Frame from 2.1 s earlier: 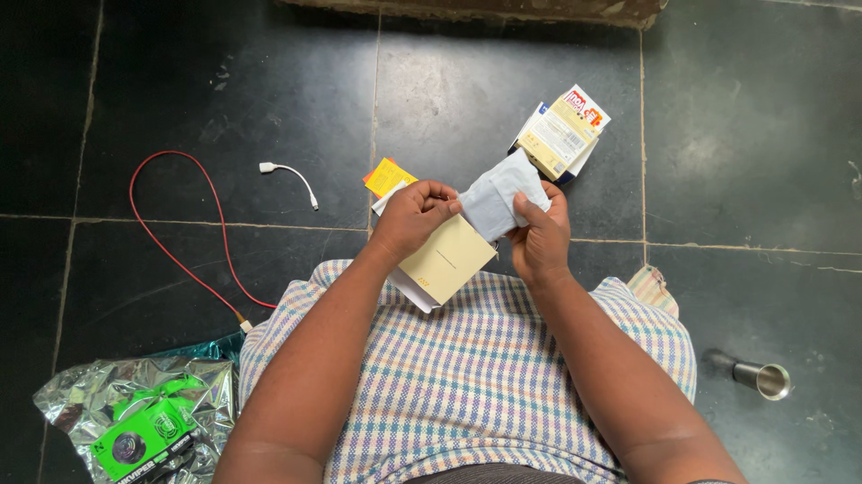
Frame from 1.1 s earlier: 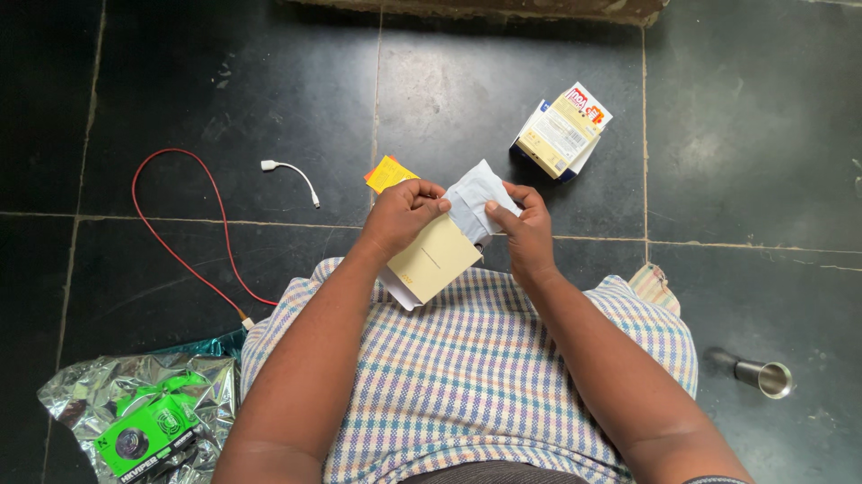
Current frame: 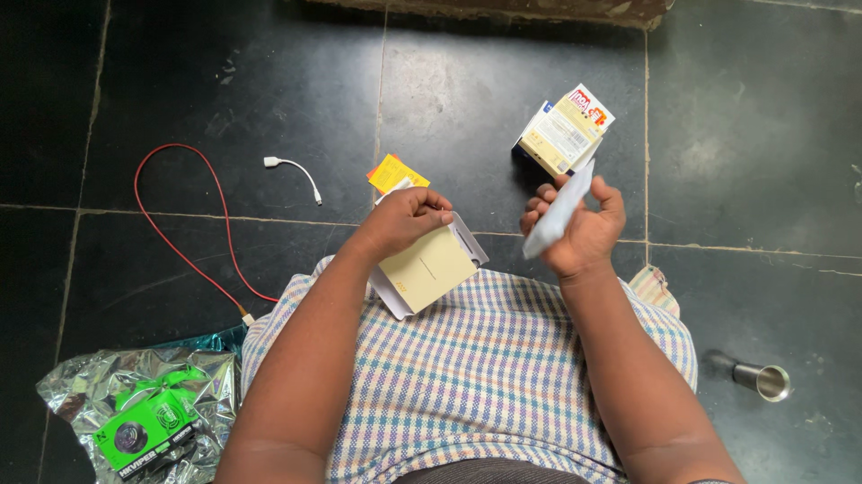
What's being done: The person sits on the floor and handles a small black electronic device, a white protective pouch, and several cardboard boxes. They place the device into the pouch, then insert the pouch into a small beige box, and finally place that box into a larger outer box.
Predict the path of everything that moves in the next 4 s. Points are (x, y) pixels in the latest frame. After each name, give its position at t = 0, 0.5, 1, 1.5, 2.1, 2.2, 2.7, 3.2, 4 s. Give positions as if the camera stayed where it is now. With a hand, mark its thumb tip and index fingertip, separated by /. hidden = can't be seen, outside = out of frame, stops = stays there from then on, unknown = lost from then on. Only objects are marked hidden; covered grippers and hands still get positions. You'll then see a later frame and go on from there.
small beige cardboard box: (427, 265) (437, 265) (432, 259) (431, 264) (445, 264) (443, 261) (418, 263) (398, 269) (401, 266)
white protective pouch with device: (559, 210) (517, 209) (543, 209) (501, 231) (507, 196) (505, 197) (484, 204) (457, 230) (455, 218)
left hand: (450, 218)/(448, 212) (454, 216)/(454, 210) (450, 206)/(448, 200) (451, 208)/(447, 206) (455, 207)/(455, 204) (455, 206)/(455, 202) (437, 205)/(437, 199) (425, 218)/(424, 214) (419, 210)/(421, 208)
right hand: (600, 178)/(560, 175) (524, 204)/(510, 187) (578, 183)/(529, 177) (509, 211)/(482, 202) (524, 184)/(518, 171) (522, 188)/(521, 173) (494, 202)/(512, 181) (473, 226)/(474, 195) (465, 230)/(467, 189)

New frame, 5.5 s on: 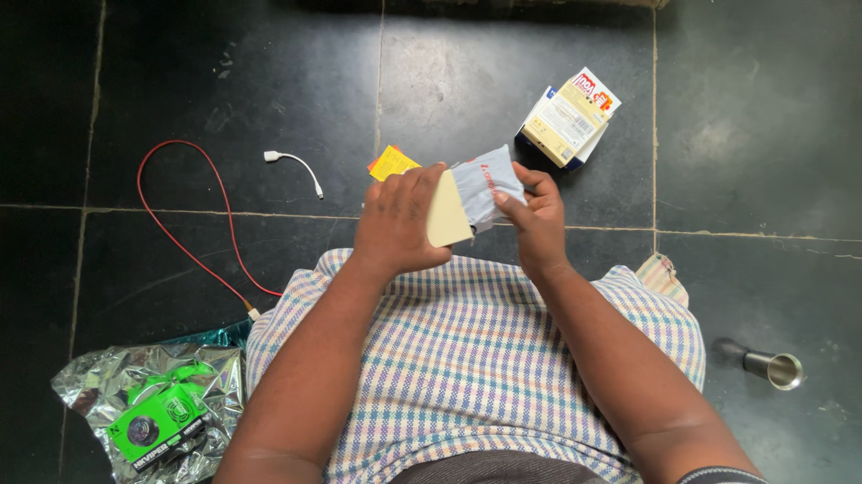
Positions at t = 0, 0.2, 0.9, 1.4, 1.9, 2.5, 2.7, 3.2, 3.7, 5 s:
small beige cardboard box: (431, 212) (435, 213) (429, 210) (430, 210) (433, 214) (447, 205) (445, 211) (445, 216) (448, 210) (449, 198)
left hand: (441, 245)/(436, 165) (449, 245)/(445, 166) (448, 238)/(441, 160) (445, 238)/(444, 164) (443, 242)/(449, 166) (462, 228)/(455, 159) (455, 234)/(456, 162) (452, 247)/(462, 170) (454, 241)/(460, 165) (468, 234)/(455, 148)
right hand: (500, 195)/(512, 169) (510, 192)/(518, 173) (491, 206)/(496, 186) (476, 222)/(481, 197) (475, 232)/(472, 202) (468, 212)/(481, 183) (464, 216)/(477, 180) (481, 207)/(474, 189) stops

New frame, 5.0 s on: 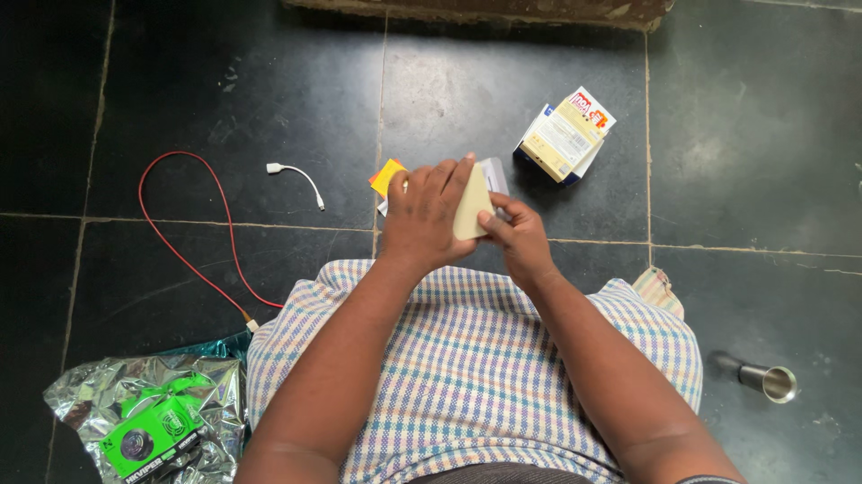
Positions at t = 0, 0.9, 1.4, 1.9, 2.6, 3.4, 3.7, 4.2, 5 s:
small beige cardboard box: (457, 206) (489, 184) (485, 189) (480, 189) (491, 211) (496, 209) (491, 209) (486, 206) (494, 223)
white protective pouch with device: hidden (447, 185) (439, 190) (431, 190) (447, 217) (457, 206) (458, 193) (461, 171) (496, 179)
left hand: (475, 241)/(464, 157) (435, 177)/(450, 164) (432, 183)/(443, 186) (425, 181)/(438, 185) (448, 201)/(455, 204) (438, 188)/(455, 203) (452, 190)/(453, 190) (441, 183)/(450, 178) (472, 210)/(461, 187)
right hand: (482, 214)/(478, 195) (519, 195)/(534, 164) (503, 209)/(529, 160) (499, 210)/(550, 156) (502, 210)/(510, 180) (510, 206)/(511, 181) (507, 210)/(515, 179) (513, 213)/(508, 192) (512, 207)/(530, 177)

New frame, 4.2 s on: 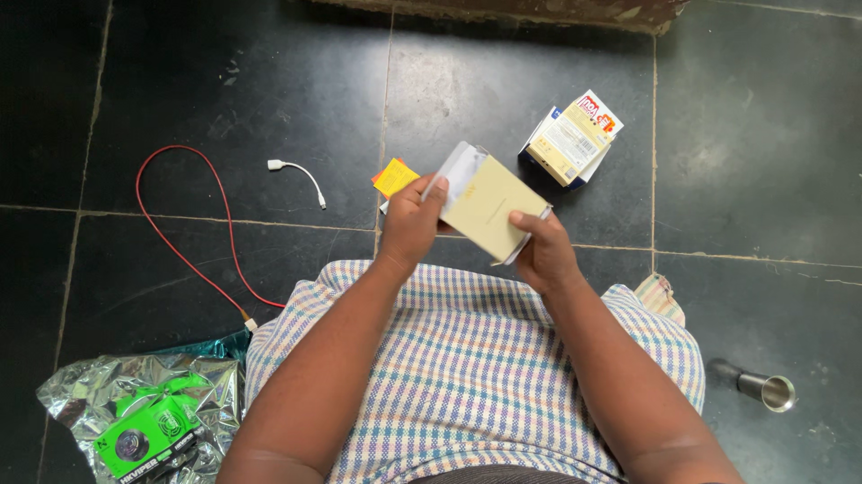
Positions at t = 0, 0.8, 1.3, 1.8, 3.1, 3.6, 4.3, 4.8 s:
small beige cardboard box: (490, 206) (499, 223) (496, 239) (490, 239) (487, 240) (487, 231) (486, 240) (479, 232)
white protective pouch with device: (466, 171) (502, 179) (502, 189) (502, 198) hidden hidden hidden hidden
left hand: (445, 182)/(454, 177) (477, 210)/(466, 186) (488, 210)/(490, 197) (484, 201)/(481, 203) (488, 210)/(474, 195) (488, 209)/(475, 192) (495, 232)/(479, 211) (491, 216)/(465, 194)
right hand: (517, 214)/(511, 193) (517, 208)/(535, 178) (521, 210)/(521, 203) (513, 218)/(522, 202) (525, 196)/(511, 190) (524, 190)/(516, 185) (504, 205)/(500, 202) (496, 217)/(491, 195)

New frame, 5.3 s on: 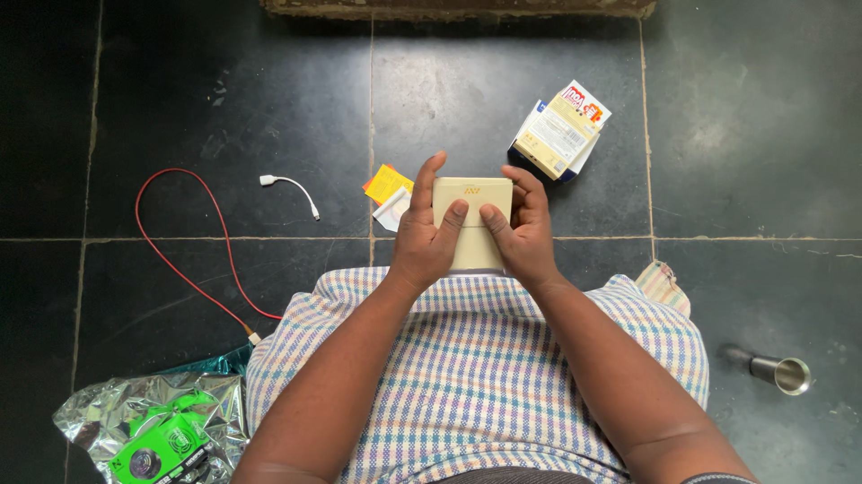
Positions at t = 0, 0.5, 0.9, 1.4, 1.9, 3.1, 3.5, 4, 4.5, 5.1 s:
small beige cardboard box: (471, 223) (471, 230) (444, 191) (493, 206) (483, 221) (481, 231) (482, 234) (482, 238) (486, 233) (480, 238)
left hand: (464, 203)/(441, 161) (464, 206)/(447, 184) (416, 186)/(392, 178) (490, 236)/(464, 190) (480, 212)/(434, 180) (455, 202)/(443, 191) (466, 205)/(457, 199) (467, 209)/(462, 197) (472, 217)/(452, 195) (478, 219)/(452, 201)
right hand: (484, 208)/(504, 171) (488, 213)/(497, 188) (478, 221)/(493, 175) (540, 179)/(538, 160) (511, 206)/(540, 184) (509, 206)/(514, 186) (509, 207)/(508, 191) (516, 204)/(514, 198) (524, 202)/(524, 192) (515, 201)/(512, 194)

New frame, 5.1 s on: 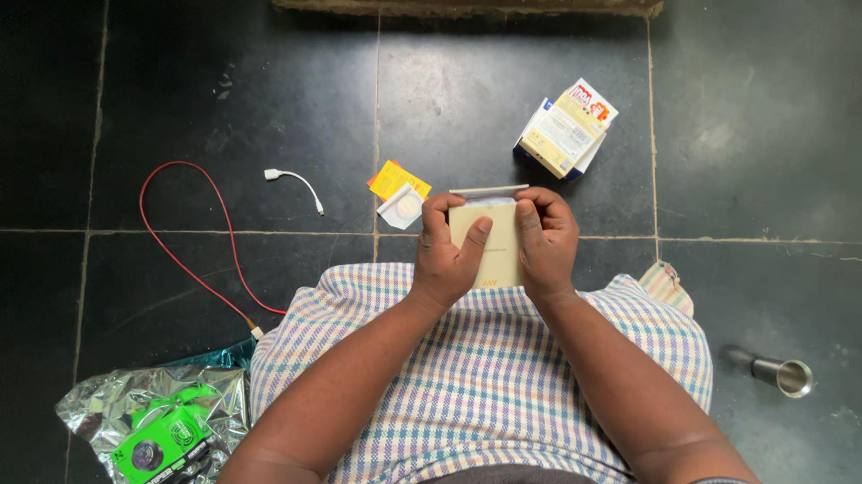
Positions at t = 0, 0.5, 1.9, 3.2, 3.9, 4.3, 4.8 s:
small beige cardboard box: (486, 241) (484, 241) (487, 239) (475, 225) (479, 225) (492, 239) (493, 244)
left hand: (485, 221)/(459, 203) (481, 216)/(460, 198) (486, 236)/(490, 190) (467, 213)/(461, 170) (471, 215)/(465, 169) (480, 216)/(464, 185) (501, 237)/(480, 190)
right hand: (524, 204)/(520, 197) (524, 206)/(528, 193) (508, 211)/(503, 206) (513, 211)/(505, 195) (507, 226)/(507, 201) (506, 215)/(510, 191) (509, 207)/(507, 202)

